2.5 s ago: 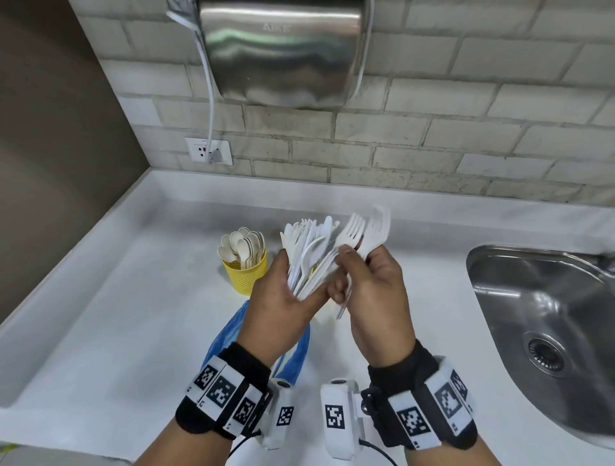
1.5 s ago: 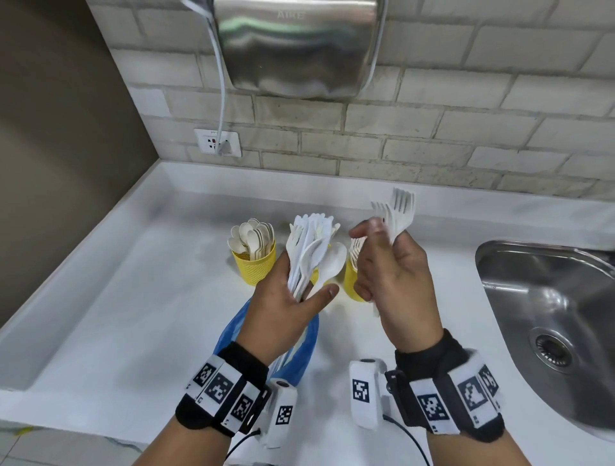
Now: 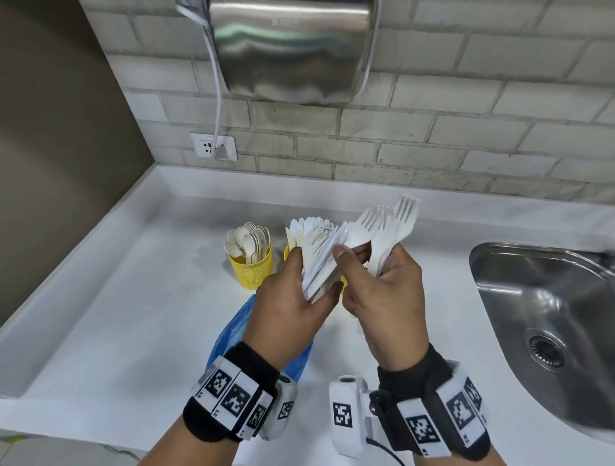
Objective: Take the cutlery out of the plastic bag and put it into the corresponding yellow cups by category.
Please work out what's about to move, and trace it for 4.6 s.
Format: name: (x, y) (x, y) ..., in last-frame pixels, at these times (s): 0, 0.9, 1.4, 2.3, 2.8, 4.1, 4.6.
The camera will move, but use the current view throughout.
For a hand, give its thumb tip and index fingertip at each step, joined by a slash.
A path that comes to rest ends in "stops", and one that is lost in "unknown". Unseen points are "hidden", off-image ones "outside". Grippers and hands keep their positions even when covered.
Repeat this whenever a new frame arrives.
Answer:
bunch of mixed white plastic cutlery: (322, 259) (326, 283) (320, 291) (328, 295) (335, 285) stops
bunch of white plastic forks: (388, 236) (377, 231) (377, 244) (361, 256) (390, 217) (533, 205) (402, 237)
left hand: (338, 280)/(322, 247) (311, 307)/(312, 281) (316, 312)/(315, 290) (316, 316)/(320, 282) (321, 307)/(321, 278) (330, 309)/(330, 278) (322, 303)/(325, 273)
right hand: (341, 247)/(348, 252) (350, 254)/(355, 265) (347, 261)/(351, 265) (351, 271)/(364, 282) (373, 232)/(383, 243) (515, 180)/(493, 195) (361, 264)/(366, 270)

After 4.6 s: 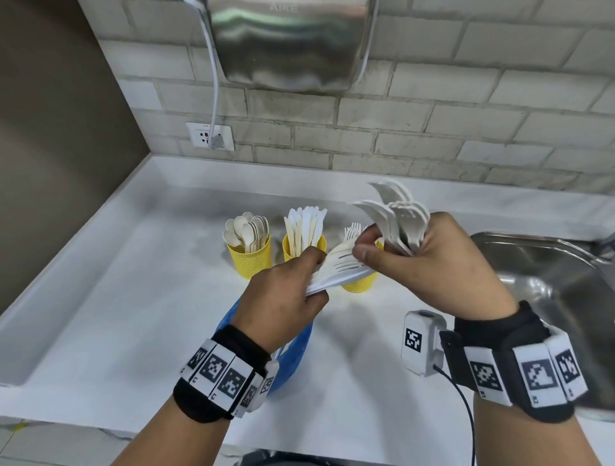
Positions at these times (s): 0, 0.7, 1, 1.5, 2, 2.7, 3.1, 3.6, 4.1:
bunch of mixed white plastic cutlery: (332, 270) (338, 263) (342, 267) (340, 265) (338, 266) (348, 274) (319, 254) (303, 254) (298, 275)
bunch of white plastic forks: (401, 221) (440, 197) (429, 205) (537, 209) (406, 229) (444, 202) (486, 228) (479, 234) (434, 232)
left hand: (322, 289)/(324, 260) (322, 286)/(322, 264) (334, 288)/(331, 269) (327, 288)/(325, 265) (324, 286)/(323, 262) (337, 293)/(335, 272) (337, 274)/(340, 275) (333, 264)/(349, 264) (327, 275)/(340, 279)
right hand: (361, 249)/(366, 254) (401, 198)/(399, 214) (370, 215)/(371, 230) (525, 171)/(497, 203) (373, 252)/(416, 272) (394, 215)/(401, 251) (473, 203)/(464, 205) (458, 203)/(463, 219) (382, 216)/(381, 225)

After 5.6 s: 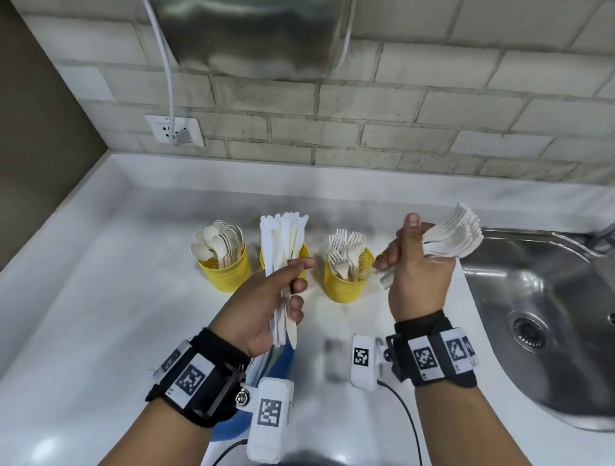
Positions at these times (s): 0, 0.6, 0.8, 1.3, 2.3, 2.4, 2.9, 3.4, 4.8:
bunch of mixed white plastic cutlery: (279, 271) (277, 252) (275, 252) (277, 254) (279, 257) (275, 256) (281, 256) (283, 255) (283, 272)
bunch of white plastic forks: (444, 240) (392, 227) (383, 228) (376, 231) (371, 237) (372, 237) (359, 245) hidden (342, 299)
left hand: (303, 263)/(315, 261) (300, 252)/(312, 254) (300, 251)/(310, 255) (303, 254)/(315, 257) (304, 257)/(315, 262) (301, 256)/(312, 261) (305, 259)/(316, 264) (305, 258)/(316, 263) (285, 278)/(287, 269)
right hand: (409, 213)/(399, 239) (368, 214)/(364, 227) (359, 218)/(356, 232) (346, 225)/(372, 210) (346, 228)/(383, 217) (349, 227)/(391, 214) (360, 239)/(365, 226) (337, 237)/(347, 212) (327, 252)/(329, 254)

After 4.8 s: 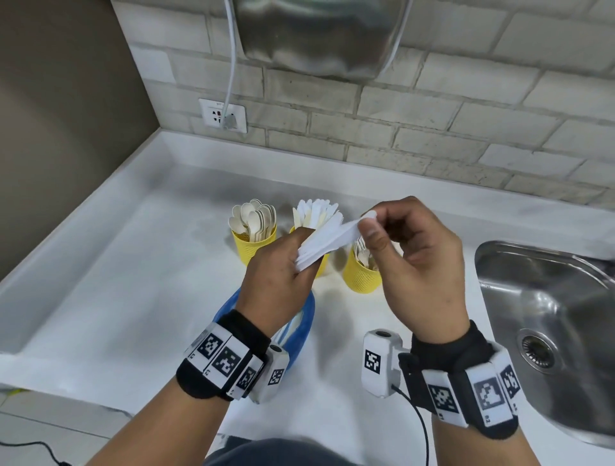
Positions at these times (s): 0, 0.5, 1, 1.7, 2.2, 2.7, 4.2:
bunch of mixed white plastic cutlery: (317, 244) (314, 248) (321, 275) (331, 278) (336, 274) (325, 266) (318, 269)
bunch of white plastic knives: hidden (390, 228) (491, 204) (407, 228) (419, 230) (540, 214) (387, 229)
left hand: (319, 249)/(321, 241) (314, 258)/(319, 248) (334, 280)/(344, 285) (348, 289)/(359, 300) (353, 285)/(383, 297) (340, 277)/(367, 286) (346, 285)/(373, 318)
right hand: (366, 223)/(368, 223) (410, 213)/(399, 218) (461, 195)/(459, 212) (383, 237)/(381, 255) (389, 226)/(377, 237) (524, 196)/(487, 221) (345, 227)/(337, 248)

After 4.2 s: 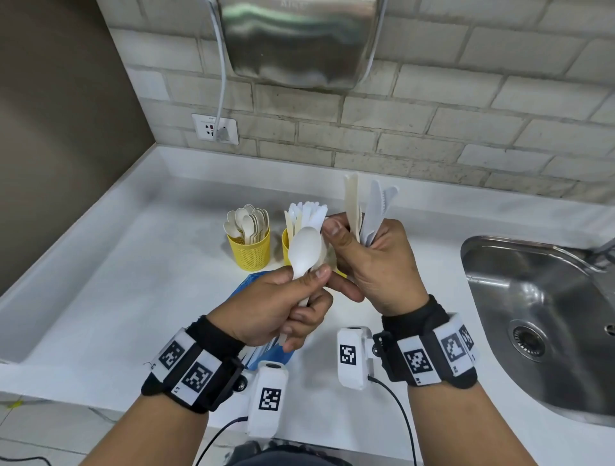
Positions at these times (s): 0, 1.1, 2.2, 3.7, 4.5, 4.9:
bunch of mixed white plastic cutlery: (306, 256) (316, 240) (309, 244) hidden hidden hidden
bunch of white plastic knives: (365, 216) (426, 213) (349, 230) (357, 216) (307, 219) (307, 233)
left hand: (331, 267)/(358, 298) (329, 246)/(344, 268) (315, 253)/(315, 246) (256, 231)/(260, 211) (265, 240)/(231, 197) (266, 241)/(232, 206)
right hand: (328, 216)/(322, 237) (413, 195)/(392, 216) (323, 232)/(319, 234) (328, 203)/(321, 214) (290, 202)/(291, 201) (296, 225)/(296, 219)

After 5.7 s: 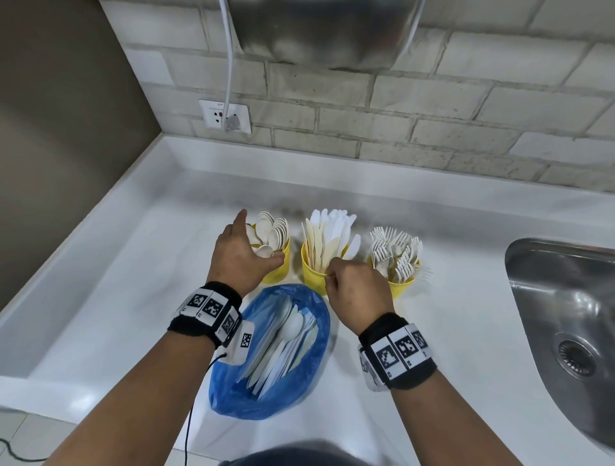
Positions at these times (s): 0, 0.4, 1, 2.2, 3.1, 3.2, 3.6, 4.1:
blue plastic bag: (272, 352) (272, 352) (271, 359) (279, 353) (285, 357) (286, 357) (296, 353) (296, 361)
pile of white plastic spoons and knives: (282, 346) (282, 346) (282, 346) (289, 338) (295, 329) (296, 328) (297, 331) (303, 336)
left hand: (281, 253)/(242, 212) (280, 258)/(244, 214) (270, 309)/(266, 314) (300, 370)/(266, 330) (281, 357)/(269, 326) (281, 355)/(272, 322) (292, 348)/(281, 332) (296, 361)/(290, 352)
right hand: (332, 274)/(332, 280) (333, 276)/(333, 280) (296, 326)/(299, 328) (313, 382)/(310, 366) (317, 361)/(321, 333) (318, 356)/(322, 331) (321, 344)/(322, 317) (339, 325)/(326, 332)

